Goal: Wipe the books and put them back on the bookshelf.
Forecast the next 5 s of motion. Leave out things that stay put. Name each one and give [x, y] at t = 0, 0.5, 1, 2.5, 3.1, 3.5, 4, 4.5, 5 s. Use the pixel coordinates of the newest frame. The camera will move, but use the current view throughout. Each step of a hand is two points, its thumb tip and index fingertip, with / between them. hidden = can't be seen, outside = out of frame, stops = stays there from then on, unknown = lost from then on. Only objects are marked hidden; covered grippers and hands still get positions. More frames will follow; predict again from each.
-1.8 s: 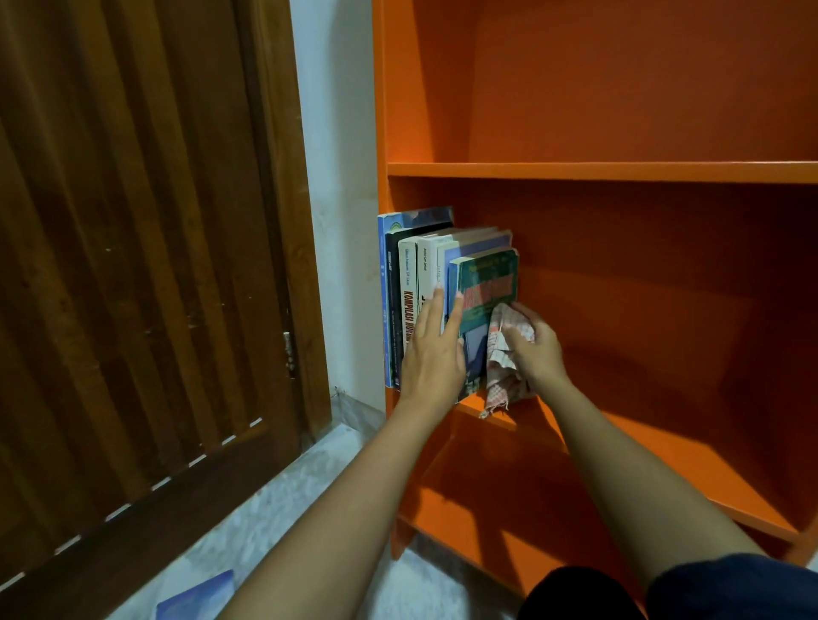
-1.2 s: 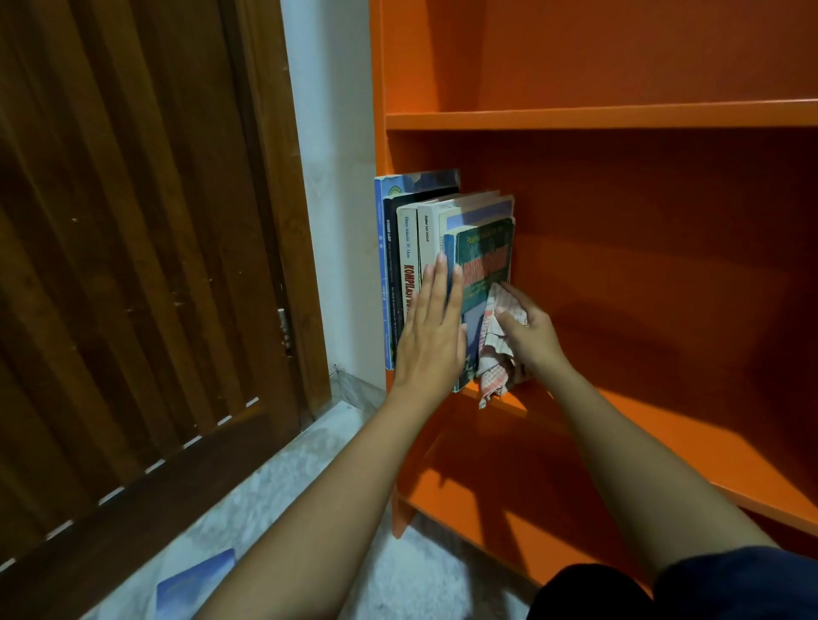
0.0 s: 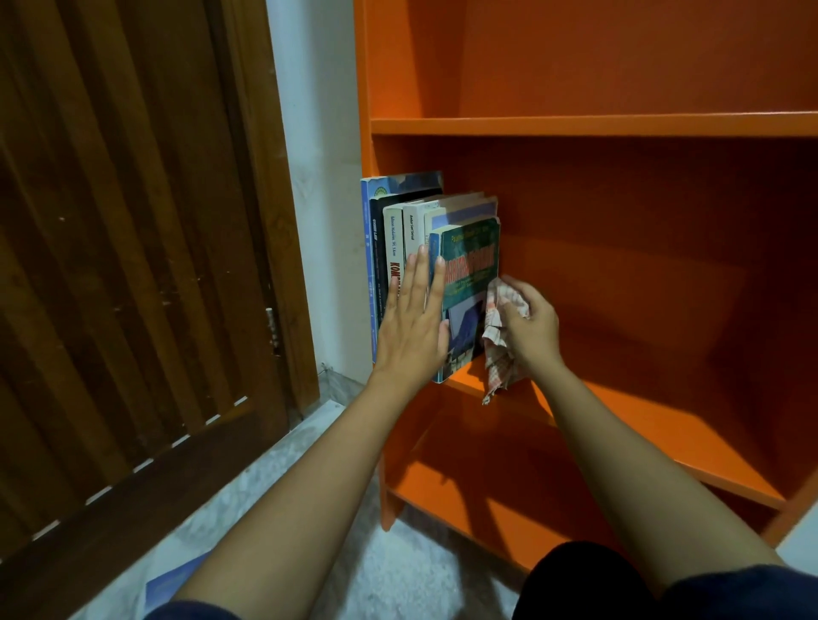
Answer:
white and red checkered cloth: [502, 335] [489, 259] [250, 400] [218, 536] [222, 369] [241, 367] [238, 409] [228, 439] [226, 479]
blue paperback with yellow sun on the cover: [171, 587] [171, 587] [171, 587] [135, 529] [128, 434] [122, 426] [154, 417] [88, 407] [121, 431]
left hand: [444, 321]/[439, 257] [392, 277]/[381, 235] [173, 441]/[168, 428] [118, 535]/[105, 513] [107, 401]/[91, 365] [107, 391]/[85, 355] [130, 392]/[113, 362] [42, 405]/[19, 381] [95, 427]/[70, 392]
right hand: [505, 297]/[500, 277] [494, 224]/[487, 203] [237, 377]/[222, 365] [200, 512]/[197, 495] [211, 309]/[205, 299] [245, 304]/[236, 294] [238, 344]/[232, 334] [221, 382]/[223, 364] [196, 430]/[202, 398]

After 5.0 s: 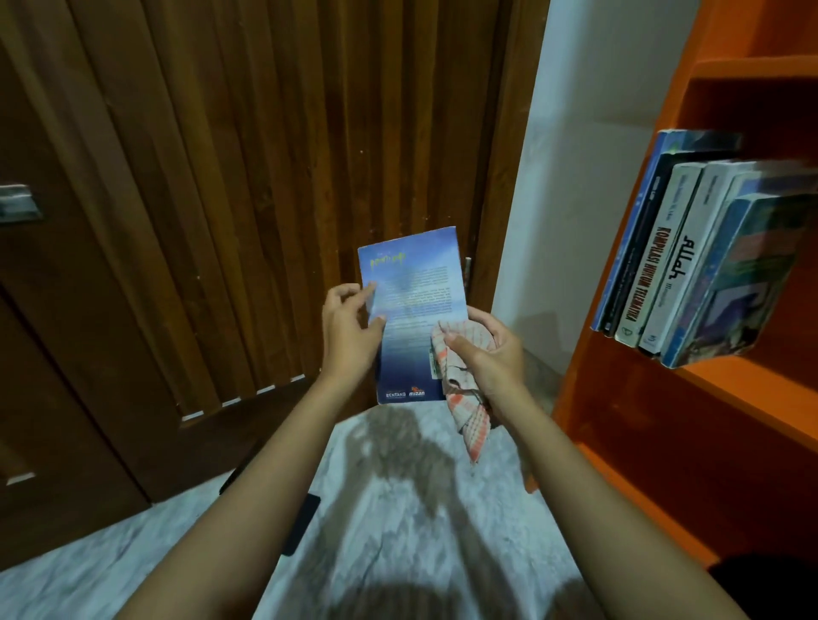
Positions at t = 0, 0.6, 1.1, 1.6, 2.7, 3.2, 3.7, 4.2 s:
white and red checkered cloth: [463, 381] [438, 404] [438, 400] [438, 336] [440, 331] [448, 344] [435, 386] [423, 415]
blue paperback with yellow sun on the cover: [415, 316] [413, 325] [409, 297] [413, 341] [417, 352] [431, 342] [386, 325] [369, 335]
left hand: [383, 310]/[370, 281] [411, 289]/[390, 269] [362, 280]/[348, 260] [358, 276]/[350, 250] [376, 287]/[366, 257] [383, 275]/[374, 253] [327, 282]/[321, 266] [306, 294]/[300, 279]
right hand: [448, 335]/[456, 311] [426, 371]/[431, 337] [425, 359]/[431, 338] [443, 274]/[445, 269] [445, 259]/[445, 245] [457, 277]/[457, 265] [439, 329]/[438, 317] [428, 355]/[424, 344]

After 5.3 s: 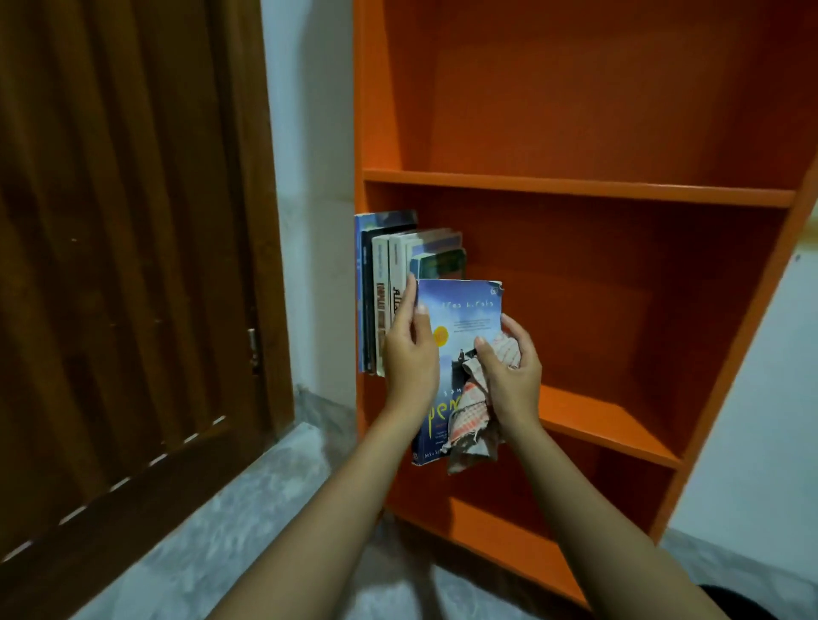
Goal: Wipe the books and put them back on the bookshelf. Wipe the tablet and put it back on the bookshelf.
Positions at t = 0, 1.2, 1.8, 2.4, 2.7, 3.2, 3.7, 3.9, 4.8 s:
white and red checkered cloth: [474, 399] [458, 343] [464, 351] [495, 350] [491, 341] [347, 352] [216, 549] [182, 602] [211, 553]
blue paperback with yellow sun on the cover: [454, 364] [441, 313] [445, 311] [445, 320] stops
black L-shaped metal bookend (tablet): outside outside outside outside outside outside outside outside [85, 547]
left hand: [424, 306]/[409, 271] [435, 298]/[413, 263] [437, 300]/[418, 263] [437, 306]/[420, 260] [435, 295]/[425, 253] [281, 320]/[275, 290] [59, 570]/[47, 553] outside [54, 565]/[55, 529]
right hand: [477, 337]/[494, 317] [457, 299]/[463, 284] [465, 312]/[471, 299] [502, 313]/[508, 294] [501, 296]/[505, 281] [337, 300]/[342, 279] [193, 501]/[204, 482] [161, 547]/[180, 528] [205, 523]/[205, 517]

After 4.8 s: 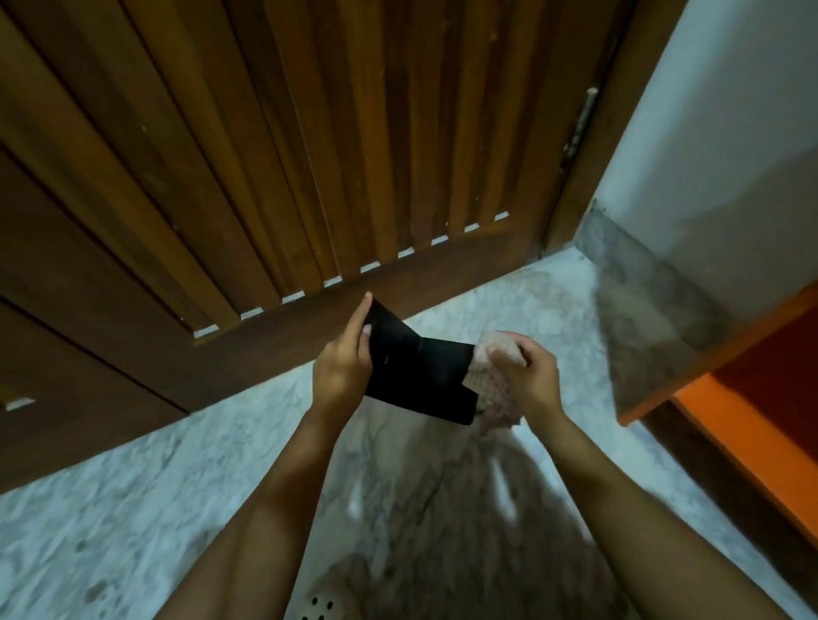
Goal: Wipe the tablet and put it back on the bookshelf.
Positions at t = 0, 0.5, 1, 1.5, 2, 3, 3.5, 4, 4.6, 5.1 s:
white and red checkered cloth: [492, 381] [646, 312] [788, 365] [692, 407] [576, 445] [571, 297] [524, 302] [542, 303] [549, 320] [531, 322]
black L-shaped metal bookend (tablet): [415, 367] [665, 378] [774, 425] [777, 409] [702, 344] outside [814, 421] [804, 425] [609, 438] [706, 523]
left hand: [363, 325]/[365, 290] [529, 248]/[545, 174] [591, 235]/[599, 156] [571, 253]/[573, 186] [468, 244]/[444, 186] [547, 237]/[563, 163] [506, 213]/[511, 150] [518, 172]/[549, 116] [453, 263]/[458, 216] [513, 261]/[538, 198]
right hand: [492, 346]/[491, 339] [632, 288]/[617, 276] [653, 299]/[645, 262] [601, 361]/[595, 326] [599, 390]/[587, 359] [647, 236]/[648, 184] [538, 245]/[534, 174] [550, 243]/[600, 148] [575, 231]/[609, 169] [581, 242]/[631, 175]

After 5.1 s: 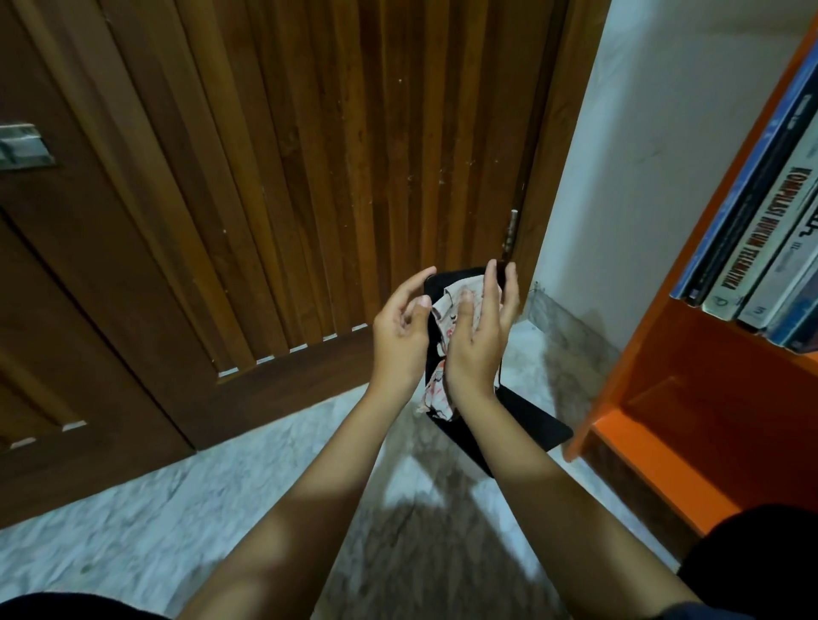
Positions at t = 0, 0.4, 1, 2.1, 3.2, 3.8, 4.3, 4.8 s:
white and red checkered cloth: [446, 335] [452, 306] [476, 334] [448, 344] [488, 334] [481, 347] [472, 335] [455, 306]
black L-shaped metal bookend (tablet): [483, 384] [463, 389] [451, 366] [430, 386] [442, 319] [451, 308] [448, 290] [428, 278]
left hand: [428, 297]/[436, 268] [429, 294]/[439, 264] [401, 286]/[408, 260] [426, 284]/[409, 266] [394, 259]/[398, 247] [419, 301]/[407, 264] [422, 283]/[406, 249] [404, 272]/[385, 241]
right hand: [466, 291]/[489, 260] [467, 253]/[468, 231] [485, 274]/[483, 256] [464, 324]/[458, 293] [491, 301]/[493, 277] [498, 296]/[498, 280] [492, 296]/[499, 272] [455, 315]/[461, 284]

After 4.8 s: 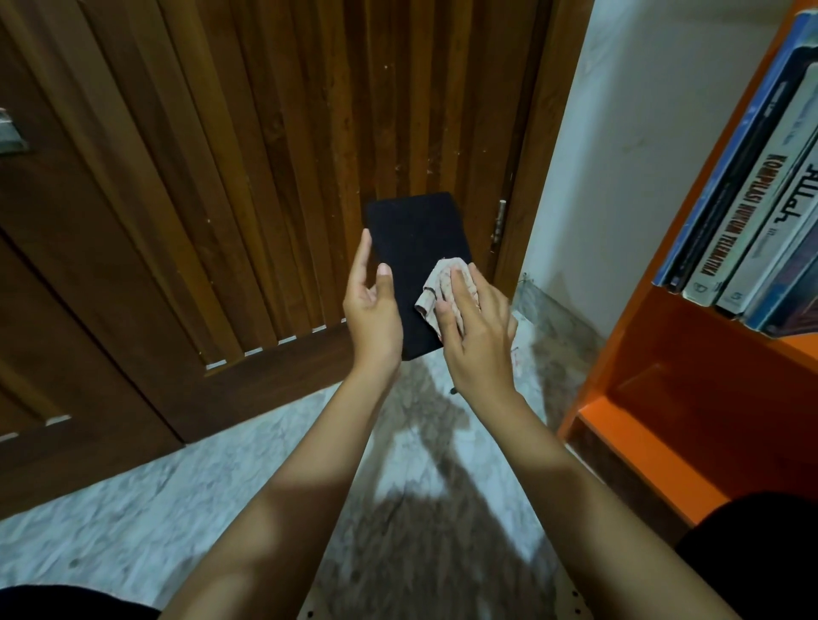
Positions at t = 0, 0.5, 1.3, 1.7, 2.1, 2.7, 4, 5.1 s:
white and red checkered cloth: [441, 294] [443, 302] [456, 253] [473, 296] [450, 335] [459, 351] [404, 345] [469, 347]
black L-shaped metal bookend (tablet): [414, 266] [411, 290] [425, 292] [425, 278] [401, 269] [415, 332] [442, 329] [429, 326]
left hand: [390, 259]/[370, 229] [380, 274]/[363, 246] [389, 273]/[379, 245] [386, 263]/[374, 237] [357, 250]/[349, 228] [393, 303]/[387, 286] [379, 312]/[401, 297] [379, 304]/[390, 292]
right hand: [441, 302]/[447, 272] [448, 300]/[458, 260] [459, 243]/[474, 219] [478, 288]/[489, 268] [448, 333]/[457, 297] [458, 310]/[465, 289] [405, 351]/[389, 323] [467, 353]/[471, 319]

